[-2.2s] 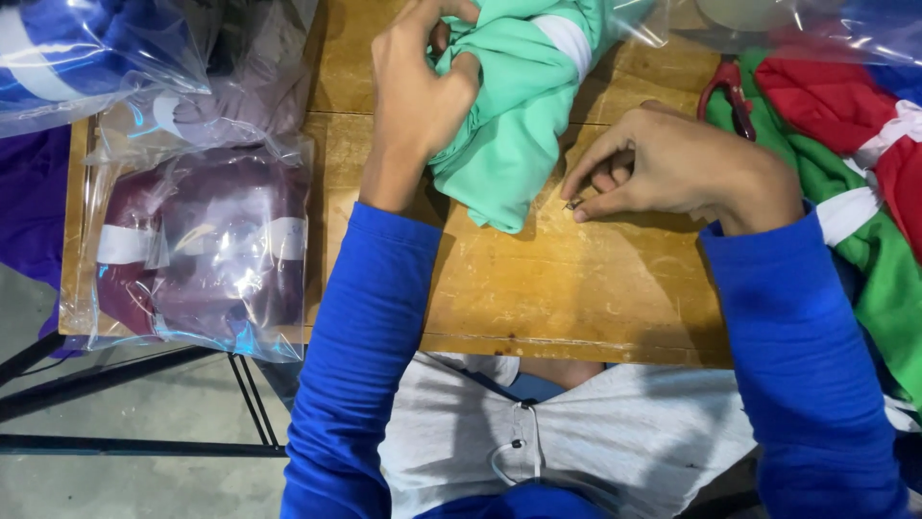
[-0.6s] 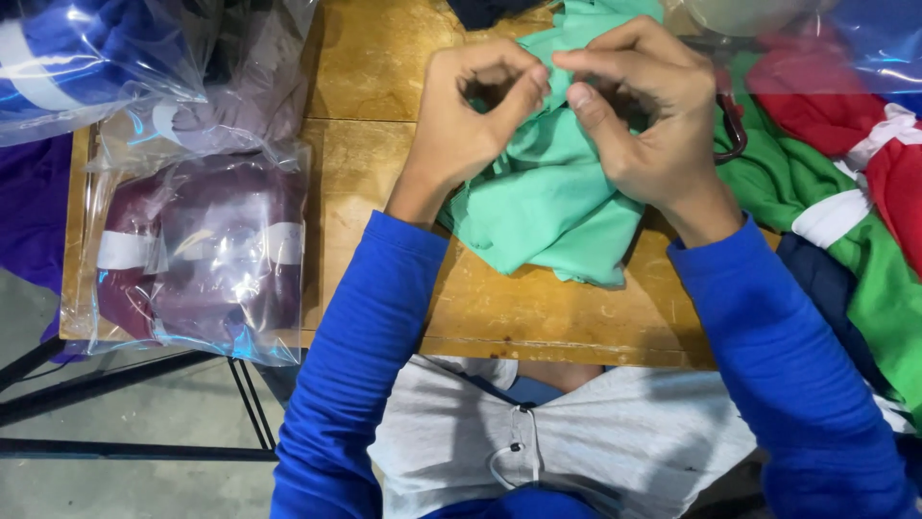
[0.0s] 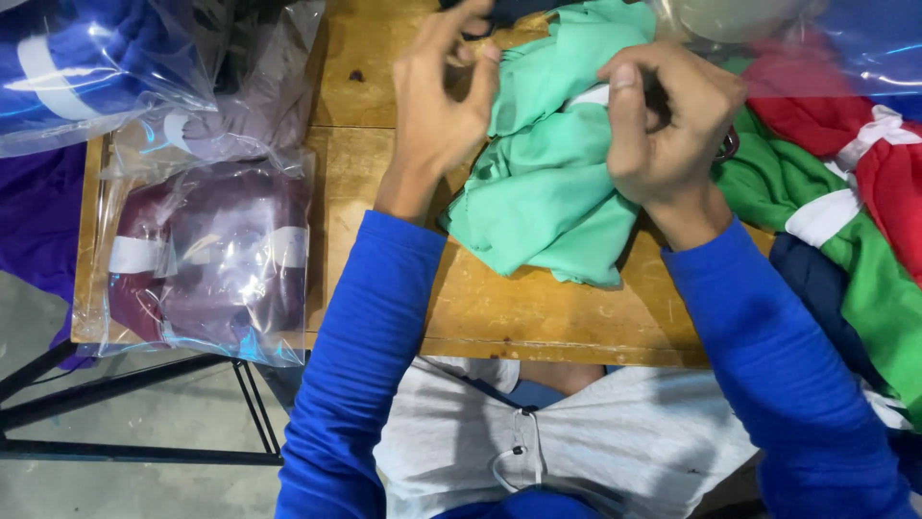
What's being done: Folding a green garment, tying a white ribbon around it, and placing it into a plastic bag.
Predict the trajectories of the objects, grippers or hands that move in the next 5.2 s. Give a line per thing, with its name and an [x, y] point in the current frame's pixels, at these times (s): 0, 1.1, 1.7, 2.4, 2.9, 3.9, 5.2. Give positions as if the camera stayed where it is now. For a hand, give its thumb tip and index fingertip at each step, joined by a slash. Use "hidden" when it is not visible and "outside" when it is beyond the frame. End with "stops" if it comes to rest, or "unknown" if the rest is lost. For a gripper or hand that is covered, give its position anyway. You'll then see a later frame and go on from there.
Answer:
mint green garment: [555, 144] [526, 129] [580, 118] [524, 77] [513, 95] [515, 111] [511, 112]
white ribbon: [588, 97] [521, 66] [552, 8] [540, 73] [537, 133] [548, 139] [529, 136]
left hand: [488, 46]/[490, 2] outside [402, 13]/[443, 36] [462, 59]/[502, 6] [495, 97]/[505, 23] [496, 115]/[521, 56] [406, 31]/[433, 26]
right hand: [624, 68]/[606, 83] [547, 159]/[530, 90] [638, 109]/[587, 58] [555, 92]/[566, 71] [499, 158]/[573, 43] [506, 177]/[553, 84] [532, 175]/[593, 75]

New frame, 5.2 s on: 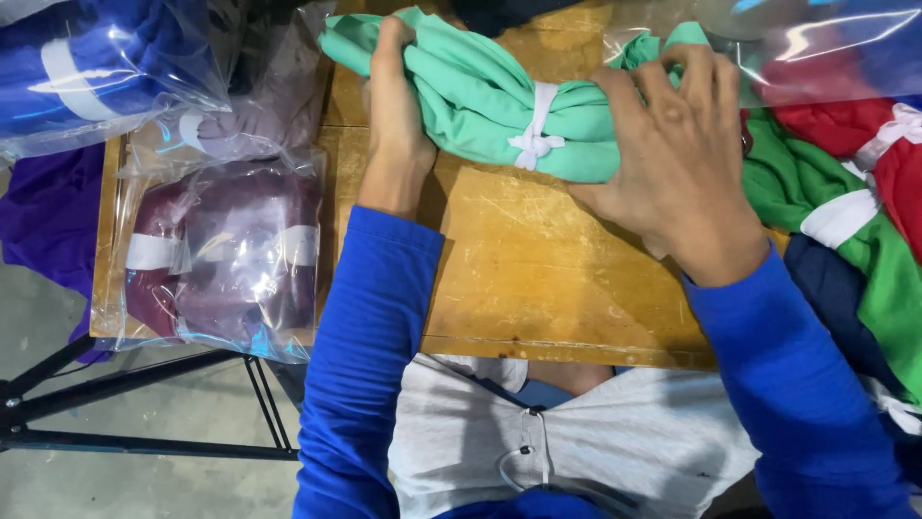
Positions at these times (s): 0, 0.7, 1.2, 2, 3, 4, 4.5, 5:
mint green garment: [519, 112] [508, 126] [529, 146] [552, 157] [544, 164] [551, 168] [541, 159] [528, 154]
white ribbon: [536, 137] [527, 147] [525, 154] [534, 133] [538, 131] [543, 124] [538, 139] [500, 204]
left hand: [413, 32]/[441, 27] [390, 32]/[385, 34] [402, 37]/[398, 49] [499, 137]/[517, 120] [548, 117]/[535, 111] [569, 151]/[567, 59] [532, 177]/[552, 101] [468, 214]/[482, 166]
right hand: [539, 176]/[602, 76] [568, 195]/[597, 106] [577, 218]/[616, 152] [558, 137]/[561, 128] [557, 137]/[562, 138] [599, 120]/[555, 91] [555, 143]/[544, 103] [611, 80]/[605, 96]

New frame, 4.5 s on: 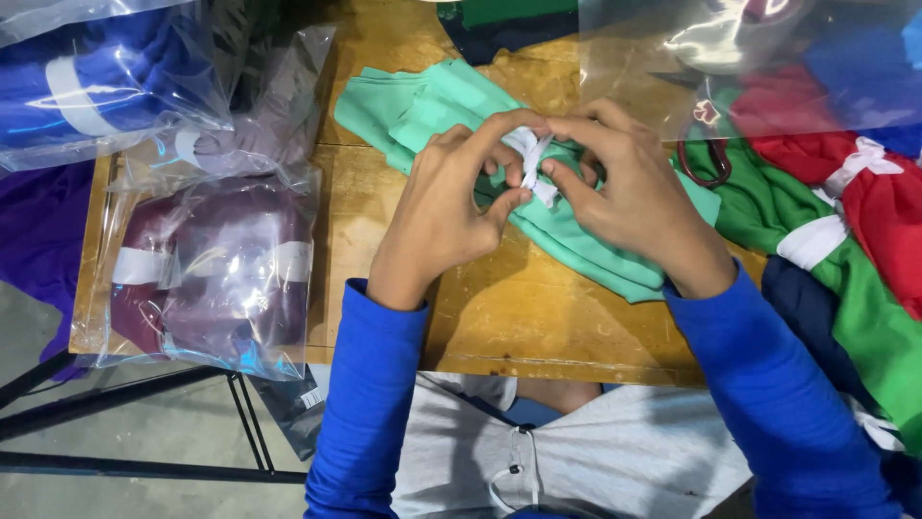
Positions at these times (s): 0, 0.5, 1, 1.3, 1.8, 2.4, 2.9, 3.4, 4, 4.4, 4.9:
mint green garment: [533, 180] [522, 175] [506, 165] [512, 168] [522, 161] [519, 175] [524, 179] [513, 178] [506, 170] [522, 164] [532, 186]
white ribbon: [530, 161] [493, 222] [550, 74] [551, 74] [554, 62] [550, 74] [550, 74] [550, 74] [480, 249] [493, 197] [510, 167]
left hand: [524, 198]/[544, 127] [463, 232]/[477, 186] [471, 232]/[477, 214] [468, 238]/[479, 210] [468, 224]/[481, 208] [510, 242]/[559, 120] [512, 219]/[539, 138] [474, 252]/[428, 193] [496, 238]/[483, 249] [522, 184]/[495, 201] [540, 164]/[525, 173]
right hand: [546, 165]/[536, 128] [598, 108]/[593, 122] [511, 246]/[517, 156] [547, 166]/[547, 133] [580, 136]/[574, 102] [516, 243]/[583, 140] [529, 233]/[555, 146] [579, 168]/[581, 116] [520, 203]/[498, 130] [521, 203]/[499, 129] [558, 188]/[523, 122]

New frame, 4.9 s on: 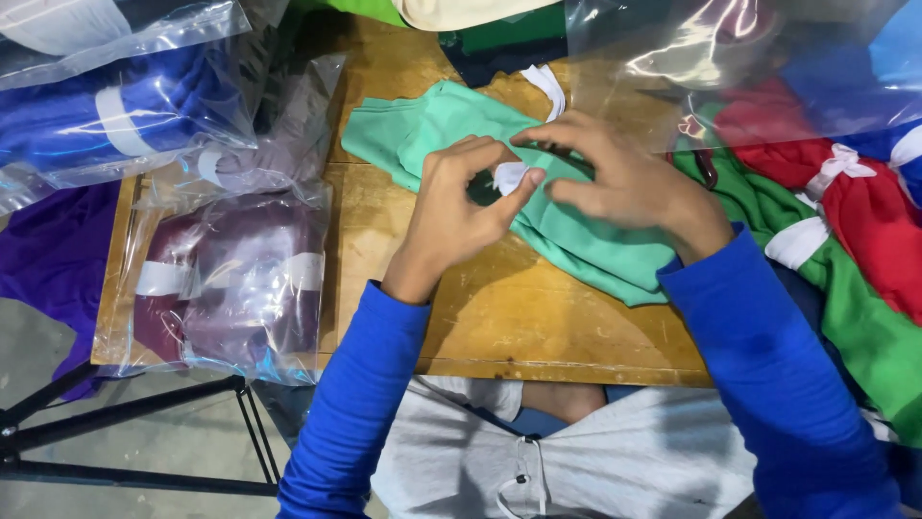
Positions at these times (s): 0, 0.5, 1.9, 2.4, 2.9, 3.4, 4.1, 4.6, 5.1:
mint green garment: [530, 195] [511, 183] [497, 172] [494, 176] [529, 184] stops
white ribbon: [509, 177] [480, 266] [511, 271] [515, 262] [524, 272] [538, 108] [508, 203] [525, 156] [517, 147]
left hand: [536, 173]/[523, 182] [509, 257]/[505, 262] [520, 350]/[540, 330] [524, 336]/[546, 335] [558, 282]/[507, 246] [499, 268]/[501, 255] [512, 213]/[542, 188] [547, 130]/[538, 124] [539, 109]/[527, 104]
right hand: [554, 196]/[520, 137] [520, 261]/[526, 144] [508, 215]/[516, 140] [490, 227]/[515, 124] [524, 108]/[482, 89] [542, 115]/[546, 119] [554, 117]/[557, 101] [551, 109]/[546, 111] [543, 115]/[547, 118]

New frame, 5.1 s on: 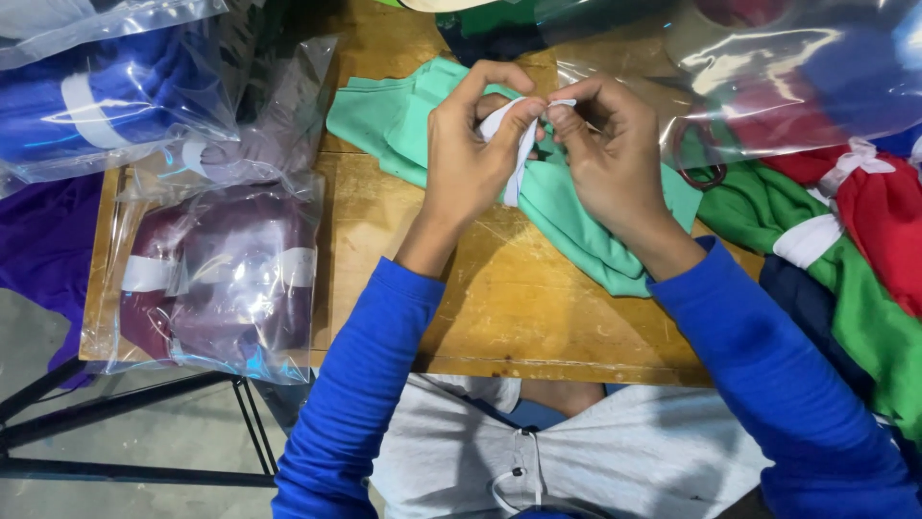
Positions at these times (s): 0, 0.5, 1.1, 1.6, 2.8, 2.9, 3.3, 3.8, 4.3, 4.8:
white ribbon: [519, 137] [518, 129] [511, 115] [541, 119] [541, 138] [546, 136] [530, 110] [527, 112] [524, 139] [530, 132]
left hand: [543, 98]/[530, 92] [536, 103]/[510, 89] [529, 114]/[522, 65] [543, 125]/[532, 93] [538, 123]/[539, 119] [542, 128]/[550, 124] [538, 137]/[564, 119] [534, 122]/[539, 94] [541, 135]/[547, 113] [538, 128]/[545, 115]
right hand: [547, 103]/[551, 107] [539, 107]/[559, 84] [548, 106]/[539, 97] [527, 120]/[558, 91] [591, 116]/[549, 113] [590, 108]/[550, 107] [562, 106]/[517, 85] [542, 138]/[565, 32] [531, 218]/[542, 155] [533, 160]/[547, 105]

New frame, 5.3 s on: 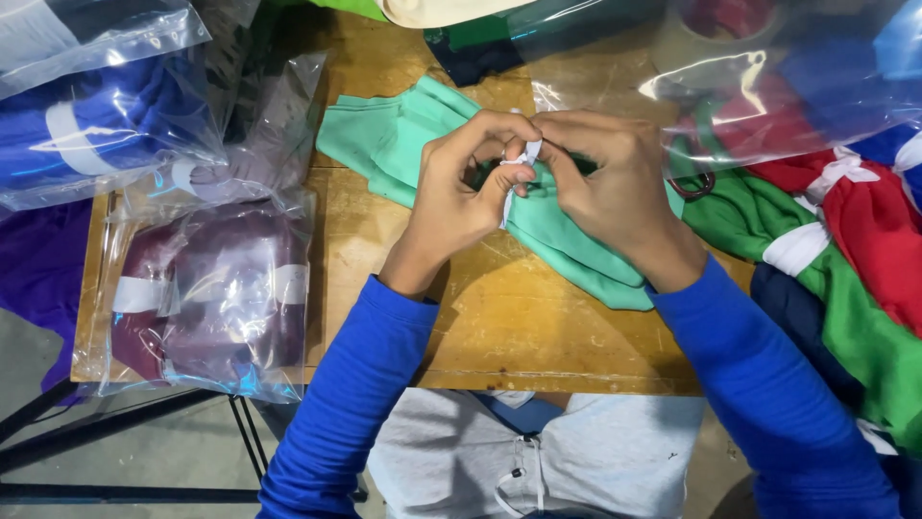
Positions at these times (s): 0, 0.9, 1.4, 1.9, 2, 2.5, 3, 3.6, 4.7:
white ribbon: [521, 159] [530, 163] [515, 150] [523, 145] [525, 146] [526, 159] [526, 163] [535, 165] [558, 168]
left hand: [541, 164]/[539, 133] [522, 140]/[532, 136] [523, 136]/[531, 129] [496, 151]/[519, 120] [477, 161]/[518, 119] [501, 159]/[496, 160] [512, 152]/[499, 160] [528, 158]/[495, 190] [552, 204]/[502, 227]
right hand: [538, 137]/[515, 132] [511, 181]/[497, 148] [537, 140]/[527, 130] [586, 112]/[595, 137] [591, 113]/[604, 139] [550, 141]/[579, 173] [547, 150]/[569, 191] [541, 144]/[566, 200] [607, 84]/[629, 145]

